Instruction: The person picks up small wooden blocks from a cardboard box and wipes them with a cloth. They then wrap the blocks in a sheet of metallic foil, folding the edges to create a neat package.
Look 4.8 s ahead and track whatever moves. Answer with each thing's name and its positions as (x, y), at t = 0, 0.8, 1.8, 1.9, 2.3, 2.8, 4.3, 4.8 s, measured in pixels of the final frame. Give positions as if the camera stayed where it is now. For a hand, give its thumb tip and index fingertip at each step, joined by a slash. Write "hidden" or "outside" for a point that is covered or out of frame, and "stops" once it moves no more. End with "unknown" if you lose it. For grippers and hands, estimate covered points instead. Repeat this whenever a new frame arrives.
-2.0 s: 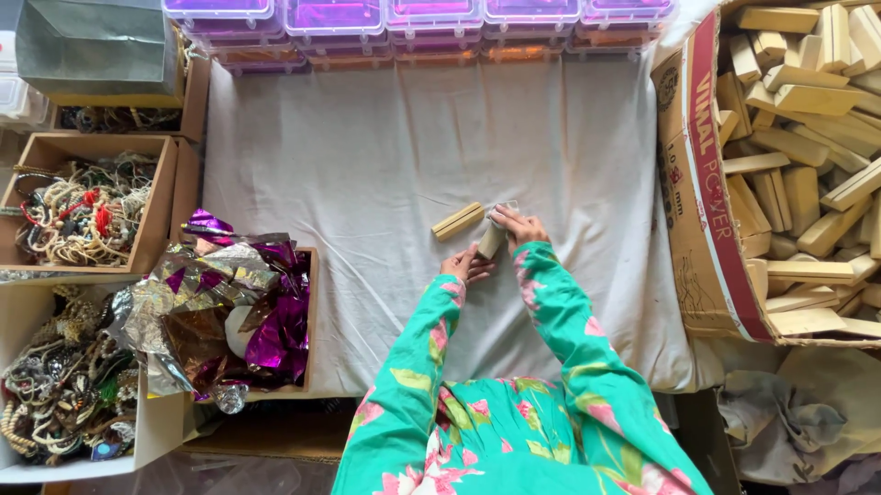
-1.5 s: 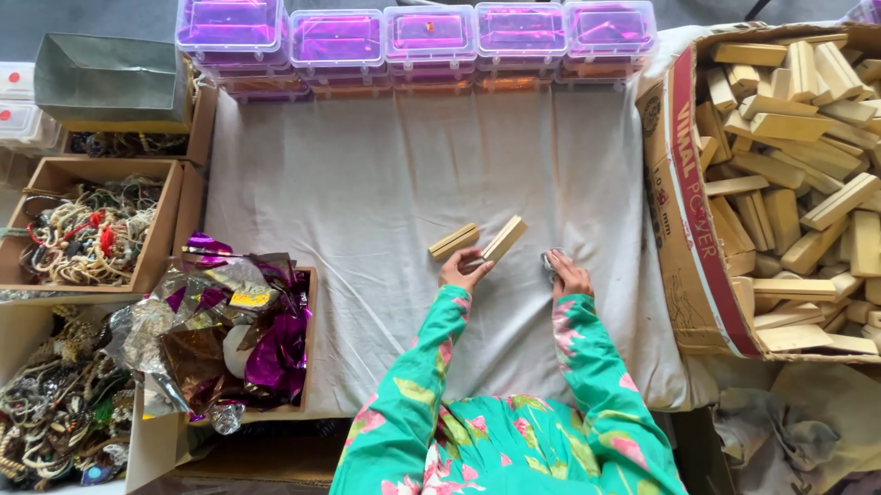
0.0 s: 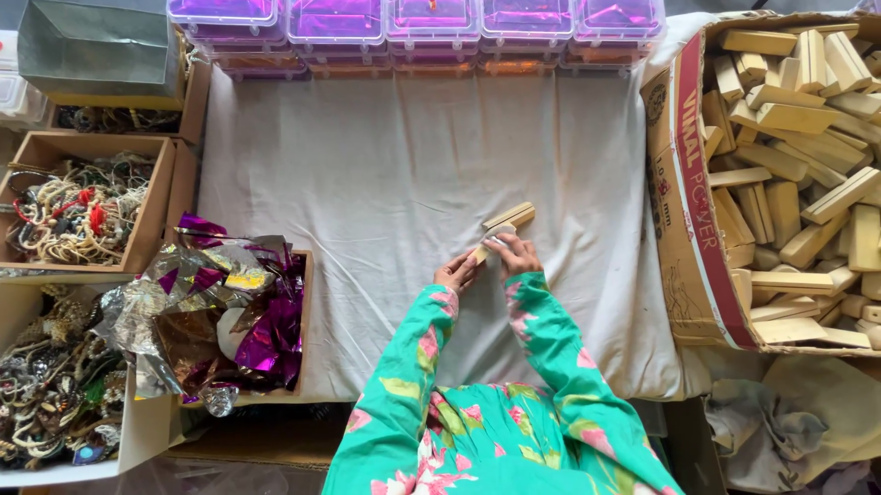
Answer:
small white wiping cloth: (500, 235) (501, 238) (505, 235) (476, 255) (512, 230) (489, 245) (492, 257) (489, 254)
right hand: (503, 258)/(485, 243) (508, 258)/(489, 241) (506, 255)/(489, 239) (493, 270)/(472, 254) (509, 246)/(494, 234) (500, 261)/(484, 246) (505, 274)/(486, 257) (499, 271)/(484, 256)

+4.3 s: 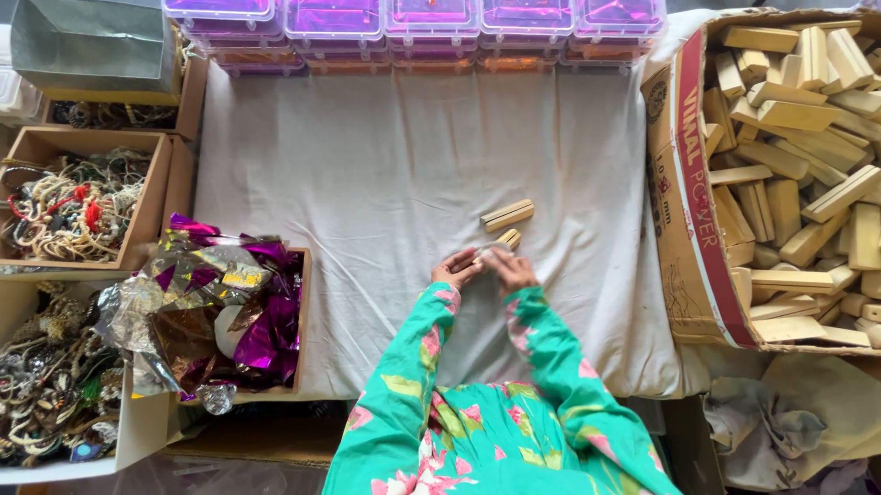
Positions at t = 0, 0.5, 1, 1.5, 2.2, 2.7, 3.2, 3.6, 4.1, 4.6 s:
small white wiping cloth: (490, 252) (487, 249) (495, 248) (500, 244) (494, 245) (502, 244) (498, 239) (495, 238) (497, 236) (504, 226)
right hand: (503, 269)/(484, 252) (497, 266)/(482, 251) (504, 265)/(484, 250) (508, 263)/(489, 247) (504, 261)/(487, 245) (512, 259)/(494, 241) (504, 259)/(484, 244) (501, 254)/(482, 240) (504, 256)/(485, 242) (507, 248)/(489, 235)

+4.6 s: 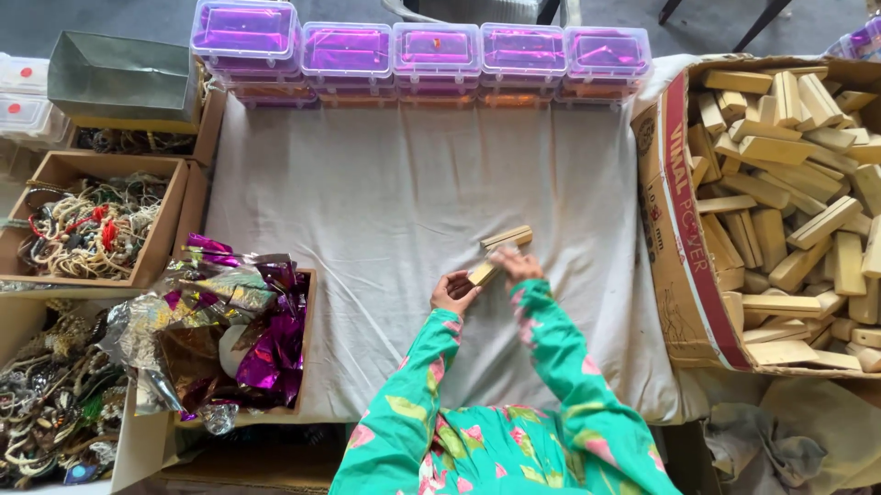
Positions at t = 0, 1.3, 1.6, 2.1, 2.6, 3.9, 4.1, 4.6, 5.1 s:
small wooden block: (507, 239) (507, 239) (507, 239) (507, 239) (507, 239) (507, 239) (507, 239) (506, 241) (492, 266)
small white wiping cloth: (501, 252) (481, 276) (512, 257) (501, 261) (511, 252) (538, 256) (571, 243) (581, 247) (581, 247)
right hand: (504, 272)/(486, 260) (490, 292)/(475, 277) (512, 277)/(500, 259) (504, 283)/(487, 268) (513, 273)/(496, 256) (539, 268)/(533, 256) (570, 257)/(575, 233) (518, 256)/(515, 235) (507, 282)/(497, 259)

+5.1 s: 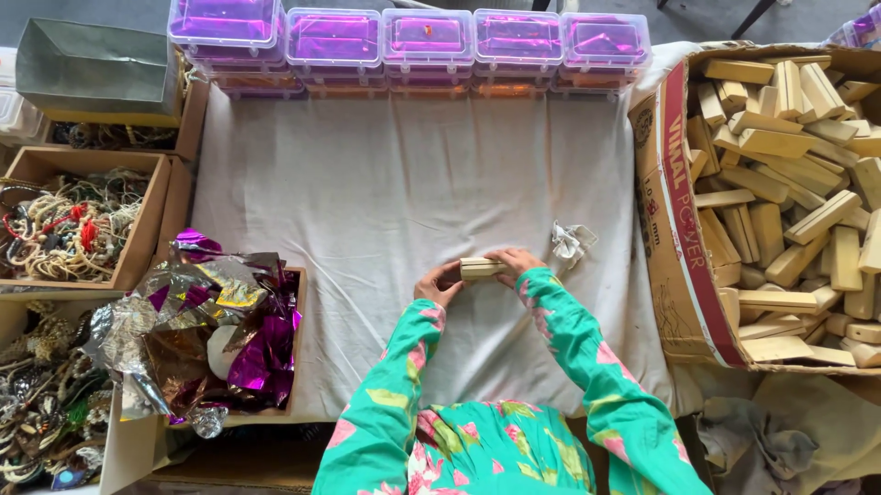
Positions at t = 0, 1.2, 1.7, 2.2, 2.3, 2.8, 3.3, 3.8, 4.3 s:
left hand: (464, 281)/(459, 260) (458, 273)/(460, 237) (453, 272)/(454, 236) (453, 270)/(450, 235) (453, 269)/(450, 237) (460, 281)/(440, 231) (467, 388)/(466, 361) (349, 366)/(344, 356) (401, 365)/(401, 358)
right hand: (498, 277)/(488, 254) (499, 274)/(490, 237) (497, 269)/(492, 240) (497, 267)/(493, 242) (497, 266)/(493, 241) (505, 277)/(509, 236) (519, 330)/(520, 309) (505, 336)/(508, 294) (538, 331)/(546, 301)

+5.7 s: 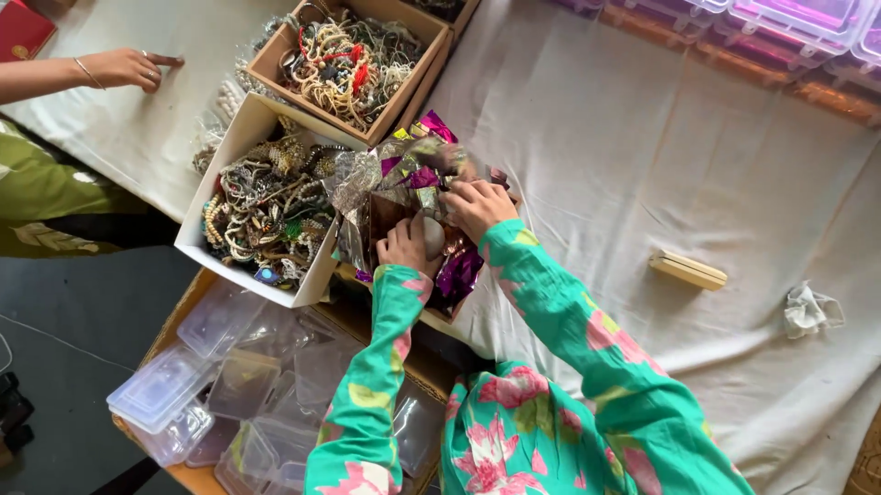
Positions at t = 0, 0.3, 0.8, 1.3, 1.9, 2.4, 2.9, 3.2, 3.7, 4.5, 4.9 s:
small wooden block: (690, 265) (690, 265) (690, 265) (690, 265) (690, 265) (699, 292) (691, 288) (723, 307) (706, 281) (656, 283) (665, 284)
small wooden block: (686, 275) (686, 275) (686, 275) (686, 275) (686, 275) (695, 301) (683, 293) (714, 312) (697, 287) (652, 291) (660, 293)
silver and copper foil sheet: (447, 165) (442, 154) (449, 150) (482, 183) (631, 225) (622, 242) (663, 231) (669, 228) (673, 239) (681, 240) (681, 240)
white egg-shaped stone: (428, 237) (416, 232) (415, 220) (429, 220) (424, 236) stops
left hand: (442, 255)/(416, 212) (439, 246)/(399, 214) (440, 234)/(402, 198) (444, 239)/(422, 198) (560, 265)/(551, 226) (626, 249)/(631, 248) (663, 265)/(710, 249) (649, 316)/(688, 287) (656, 344)/(682, 306) (624, 297)/(646, 256) (626, 288)/(642, 265)
right hand: (451, 218)/(442, 201) (467, 209)/(467, 183) (475, 195)/(479, 193) (541, 186)/(544, 186) (683, 277)/(679, 278) (718, 307)/(737, 288) (689, 316)/(702, 289) (709, 330)/(735, 304) (704, 300)/(728, 280) (654, 306)/(655, 270) (675, 311)/(688, 283)

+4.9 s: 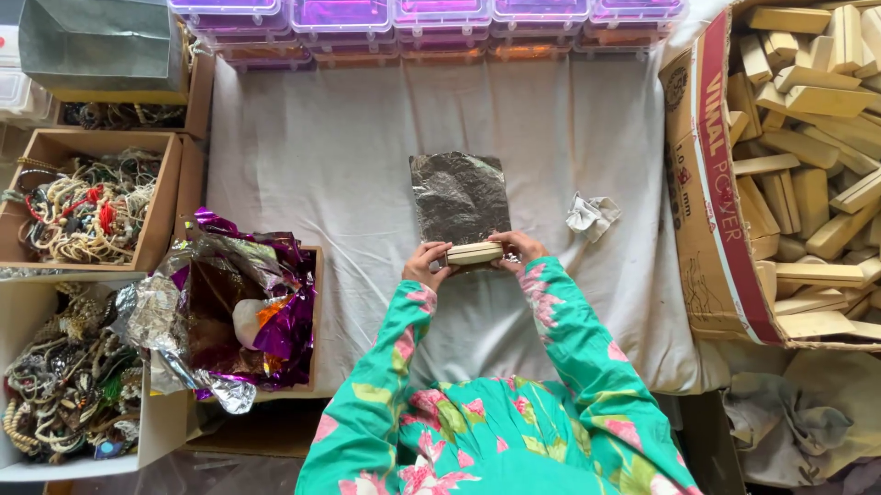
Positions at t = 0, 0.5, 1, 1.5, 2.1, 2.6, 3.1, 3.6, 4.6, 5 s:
left hand: (454, 268)/(451, 244) (458, 265)/(449, 243) (467, 268)/(463, 243) (475, 281)/(470, 261) (467, 263)/(464, 242) (470, 256)/(458, 233) (478, 258)/(471, 244) (470, 263)/(468, 242) (470, 267)/(468, 232) (468, 256)/(460, 234)
right hand: (495, 265)/(489, 239) (495, 259)/(498, 238) (493, 259)/(495, 235) (495, 263)/(495, 229) (489, 271)/(495, 233) (484, 250)/(485, 238) (485, 245)/(485, 235) (477, 261)/(477, 239) (488, 262)/(482, 236) (484, 256)/(484, 231)

